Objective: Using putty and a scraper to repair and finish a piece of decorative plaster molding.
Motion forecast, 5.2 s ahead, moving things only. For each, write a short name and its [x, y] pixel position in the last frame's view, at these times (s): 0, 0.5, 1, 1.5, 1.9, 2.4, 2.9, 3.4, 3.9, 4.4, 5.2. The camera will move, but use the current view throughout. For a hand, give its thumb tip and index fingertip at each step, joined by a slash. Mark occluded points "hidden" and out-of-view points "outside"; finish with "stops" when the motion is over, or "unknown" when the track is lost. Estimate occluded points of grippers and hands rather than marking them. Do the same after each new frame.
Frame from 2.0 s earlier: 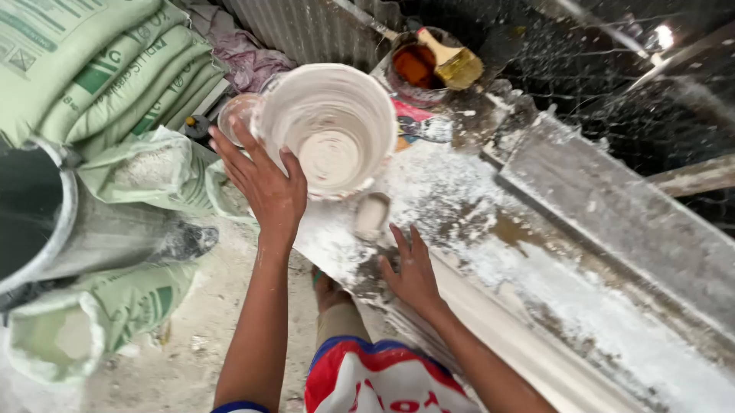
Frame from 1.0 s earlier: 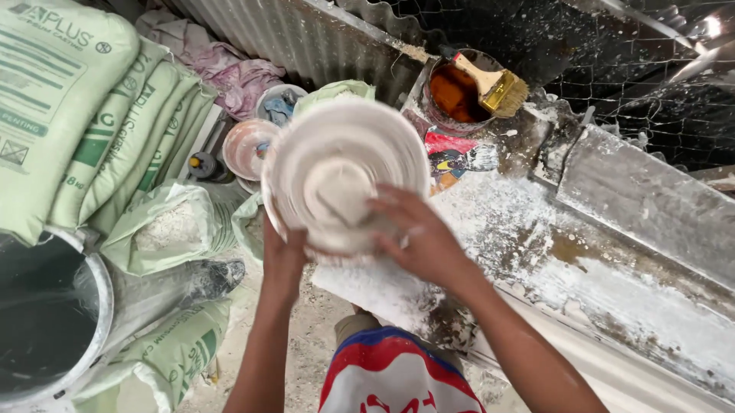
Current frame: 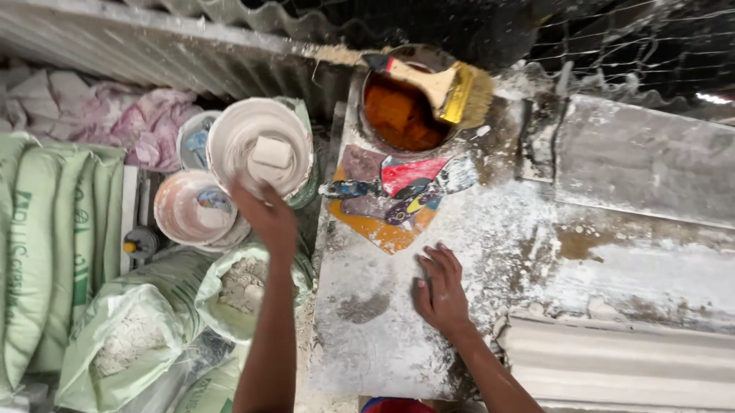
metal putty knife with dark and yellow handle: [434, 189] [433, 197] [361, 275] [358, 300] [318, 280] [325, 283] [453, 291] [337, 321] [327, 321] hidden hidden
left hand: [274, 188]/[255, 186] [424, 243]/[421, 223] [370, 362]/[354, 336] [368, 329]/[353, 312] [352, 329]/[296, 321] [347, 319]/[321, 297] [447, 356]/[420, 323] [357, 364]/[324, 337] [353, 372]/[336, 344] [314, 327]/[303, 314] outside/[483, 403]
right hand: [422, 277]/[420, 255] [478, 293]/[466, 286] [396, 320]/[397, 330] [387, 331]/[402, 353] [365, 340]/[345, 311] [375, 333]/[346, 313] [483, 338]/[474, 319] [358, 343]/[360, 355] [405, 410]/[385, 377] [498, 340]/[494, 320] [537, 378]/[533, 342]

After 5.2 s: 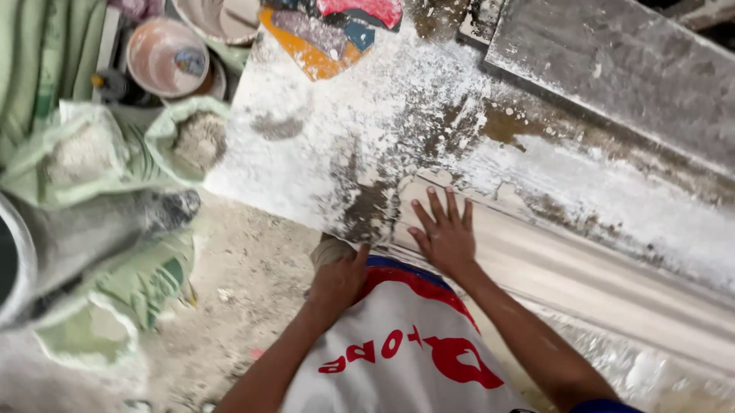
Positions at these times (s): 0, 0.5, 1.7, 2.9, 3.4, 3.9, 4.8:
metal putty knife with dark and yellow handle: hidden hidden [390, 246] hidden hidden [390, 222] [384, 232]
left hand: [356, 271]/[359, 243] [364, 274]/[364, 252] [381, 273]/[381, 259] [380, 261]/[381, 248] [386, 252]/[388, 239] [383, 256]/[382, 243] [377, 260]/[371, 253]
right hand: [410, 230]/[413, 201] [407, 226]/[409, 196] [400, 242]/[411, 199] [403, 237]/[413, 204] [401, 238]/[413, 205] [401, 240]/[413, 206] [394, 210]/[392, 212]

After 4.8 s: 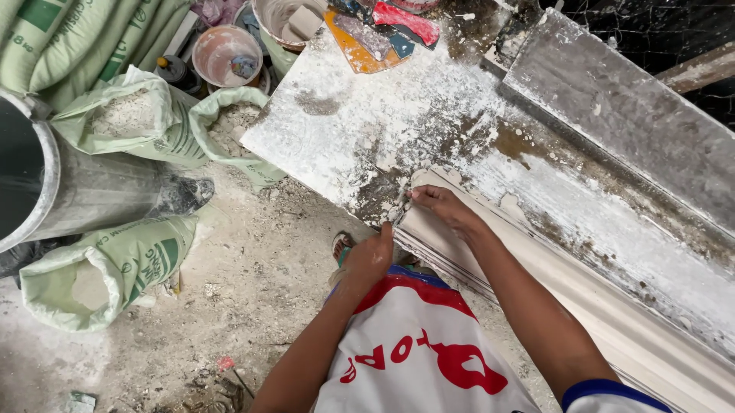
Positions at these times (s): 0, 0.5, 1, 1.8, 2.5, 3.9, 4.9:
metal putty knife with dark and yellow handle: [399, 213] [403, 211] [412, 207] [394, 193] [413, 212] [416, 207] [415, 204]
left hand: [387, 239]/[383, 232] [388, 241]/[391, 222] [419, 215]/[401, 197] [399, 210]/[386, 201] [395, 236]/[399, 224] [402, 228]/[404, 221] [403, 228]/[405, 215]
right hand: [412, 194]/[408, 198] [423, 194]/[423, 198] [428, 193]/[426, 196] [429, 193]/[433, 184] [433, 198]/[431, 193] stops

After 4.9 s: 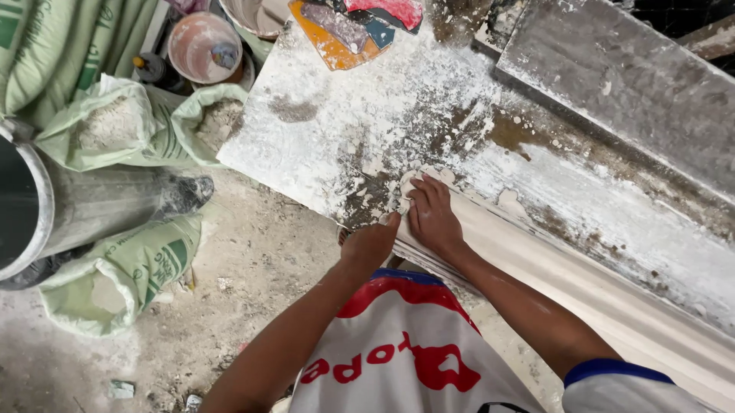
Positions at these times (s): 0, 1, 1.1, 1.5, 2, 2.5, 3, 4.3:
metal putty knife with dark and yellow handle: [399, 211] [395, 223] [396, 220] [402, 214] [399, 219] [375, 222] [397, 226] [401, 223]
right hand: [413, 206]/[411, 198] [414, 210]/[414, 204] [414, 209]/[414, 203] [412, 210]/[413, 201] [412, 216]/[412, 206] [412, 214]/[412, 207] [412, 212]/[417, 211] [416, 210]/[420, 207]

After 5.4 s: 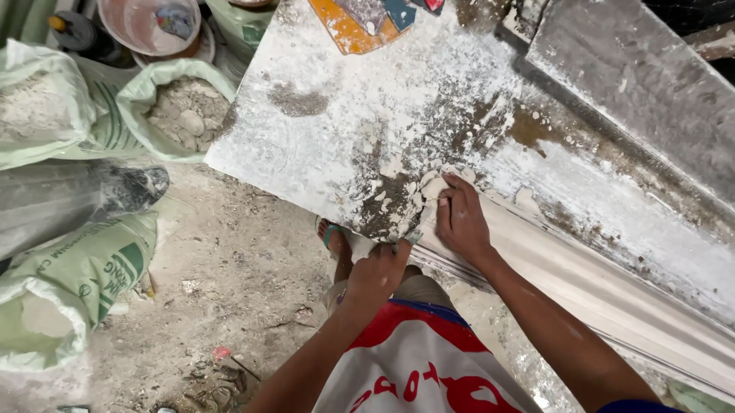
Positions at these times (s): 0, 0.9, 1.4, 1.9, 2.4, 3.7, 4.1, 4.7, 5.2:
metal putty knife with dark and yellow handle: [410, 237] [421, 222] [416, 218] [407, 222] [414, 221] [420, 221] [421, 219] [439, 209] [432, 211]
left hand: [396, 262]/[398, 246] [408, 240]/[411, 224] [399, 236]/[408, 216] [391, 244]/[387, 226] [400, 245]/[396, 225] [405, 235]/[405, 226] [403, 238]/[408, 221] [431, 232]/[427, 221] [422, 228]/[420, 218]
right hand: [443, 200]/[444, 196] [444, 199]/[445, 196] [439, 201]/[445, 204] [439, 208]/[443, 214] [440, 209]/[445, 219] [451, 220]/[453, 205] [460, 222]/[457, 206] [456, 226]/[459, 212] [461, 226]/[463, 202]

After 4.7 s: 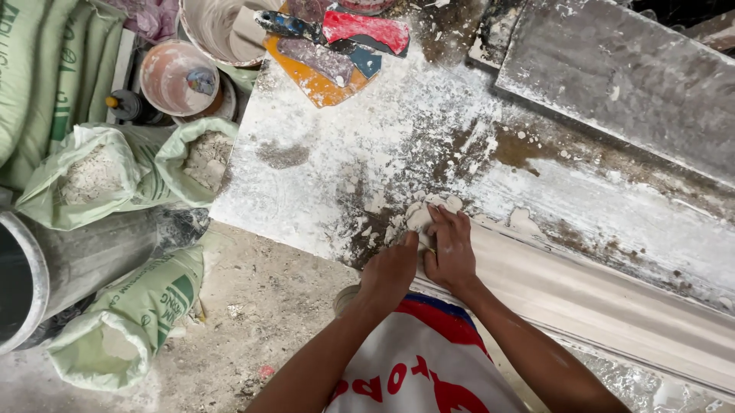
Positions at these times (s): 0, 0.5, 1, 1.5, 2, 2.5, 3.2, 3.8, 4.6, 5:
metal putty knife with dark and yellow handle: [413, 233] [408, 235] [390, 232] [371, 229] [399, 252] [400, 242] [415, 225] [452, 237] [503, 253] [506, 232]
left hand: [407, 257]/[404, 246] [400, 253]/[398, 243] [419, 231]/[411, 208] [377, 254]/[370, 237] [384, 277]/[387, 254] [386, 265]/[390, 246] [405, 252]/[405, 230] [415, 237]/[411, 230] [493, 270]/[494, 242] [494, 238]/[494, 222]
right hand: [432, 249]/[432, 235] [436, 249]/[435, 225] [429, 247]/[428, 221] [428, 246]/[412, 231] [431, 243]/[422, 243] [428, 241]/[423, 248] [430, 256]/[428, 249] [453, 285]/[453, 264] [523, 274]/[514, 249] [528, 249]/[511, 228]

